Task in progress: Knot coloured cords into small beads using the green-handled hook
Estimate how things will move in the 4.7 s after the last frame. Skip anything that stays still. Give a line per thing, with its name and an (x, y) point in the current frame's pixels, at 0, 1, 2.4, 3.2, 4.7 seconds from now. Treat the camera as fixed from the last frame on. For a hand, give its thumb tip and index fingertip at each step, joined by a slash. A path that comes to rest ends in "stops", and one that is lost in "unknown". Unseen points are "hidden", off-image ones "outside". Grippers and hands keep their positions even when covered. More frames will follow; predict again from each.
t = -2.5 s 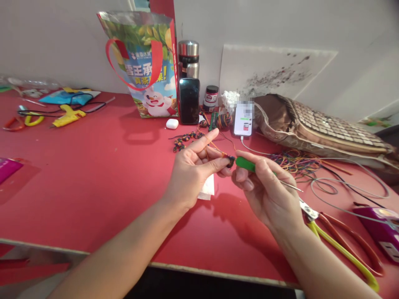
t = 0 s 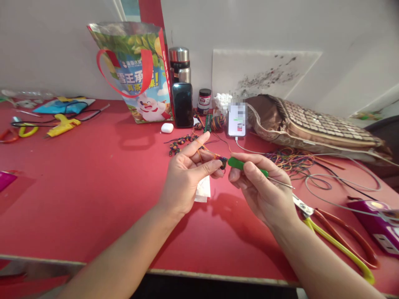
knotted multicoloured cord piece: (223, 162) (221, 161) (217, 160) (216, 159) (213, 159)
left hand: (228, 159)/(213, 132) (224, 158)/(211, 130) (216, 153)/(206, 137) (215, 151)/(203, 132) (212, 152)/(202, 131)

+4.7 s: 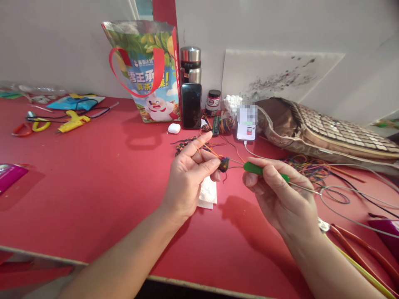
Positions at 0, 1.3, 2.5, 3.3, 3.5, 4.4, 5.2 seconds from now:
green-handled hook: (262, 172) (269, 176) (261, 174) (258, 173) (257, 174) (261, 176) (261, 176)
knotted multicoloured cord piece: (224, 164) (222, 170) (228, 165) (233, 167) (230, 165) (226, 163) (225, 163)
left hand: (224, 158)/(213, 134) (223, 163)/(218, 134) (231, 160)/(219, 130) (235, 162)/(218, 133) (227, 159)/(216, 132) (220, 155)/(216, 127) (220, 155)/(218, 127)
right hand: (265, 167)/(255, 161) (270, 172)/(262, 167) (261, 164)/(250, 164) (260, 161)/(243, 162) (261, 164)/(245, 161) (261, 166)/(248, 161) (262, 168)/(250, 163)

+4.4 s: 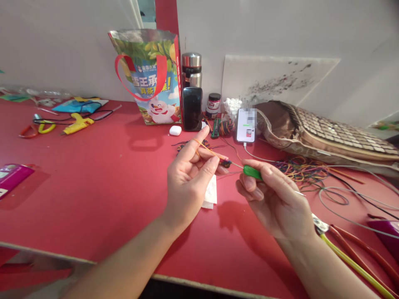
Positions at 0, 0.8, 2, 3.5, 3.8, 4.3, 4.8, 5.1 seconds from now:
green-handled hook: (259, 175) (258, 175) (256, 175) (253, 177) (256, 179) (251, 178) (258, 194) (248, 183)
knotted multicoloured cord piece: (225, 163) (224, 163) (229, 167) (226, 171) stops
left hand: (220, 155)/(216, 129) (220, 155)/(217, 128) (231, 159)/(220, 134) (236, 166)/(214, 136) (238, 169)/(215, 138) (242, 168)/(215, 136) (242, 169)/(221, 138) (240, 170)/(219, 136)
right hand: (259, 166)/(247, 161) (259, 167)/(248, 163) (256, 165)/(244, 164) (255, 171)/(238, 169) (255, 178)/(242, 169) (251, 173)/(240, 168) (239, 184)/(230, 176) (242, 183)/(240, 169)

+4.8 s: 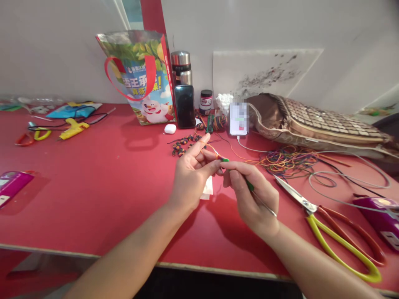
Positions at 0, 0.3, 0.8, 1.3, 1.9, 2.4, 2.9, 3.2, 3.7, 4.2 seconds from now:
green-handled hook: (246, 180) (236, 171) (244, 186) (237, 167) (239, 167) stops
knotted multicoloured cord piece: (221, 163) (220, 162) (222, 163) (219, 163) (217, 161) (216, 161) (215, 159) stops
left hand: (231, 158)/(212, 132) (228, 159)/(210, 130) (231, 160)/(211, 133) (225, 160)/(207, 132) (223, 159)/(205, 132) (223, 158)/(205, 131) (222, 158)/(204, 131) (221, 158)/(203, 131) (220, 158)/(204, 131) (217, 156)/(203, 130)
right hand: (230, 173)/(220, 166) (232, 172)/(227, 158) (226, 181)/(217, 167) (237, 168)/(228, 158) stops

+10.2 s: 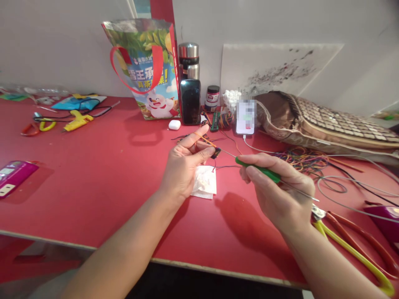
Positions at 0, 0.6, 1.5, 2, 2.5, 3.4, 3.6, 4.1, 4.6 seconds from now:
green-handled hook: (257, 169) (251, 166) (254, 167) (254, 166) (249, 168) (253, 164) stops
knotted multicoloured cord piece: (216, 153) (222, 154) (220, 154) (220, 155) (226, 159) (226, 157) (226, 157) (223, 153) (224, 153)
left hand: (220, 147)/(211, 128) (228, 150)/(216, 127) (224, 150)/(218, 138) (225, 151)/(220, 140) (231, 154)/(222, 130) (227, 150)/(218, 126) (224, 145)/(224, 141) (220, 140)/(216, 146) (221, 143)/(214, 147)
right hand: (246, 169)/(242, 160) (250, 165)/(239, 153) (256, 165)/(244, 153) (255, 164)/(243, 154) (250, 166)/(238, 154) (254, 159)/(244, 153) (254, 160)/(245, 152) (250, 162)/(238, 155) (252, 161)/(242, 153)

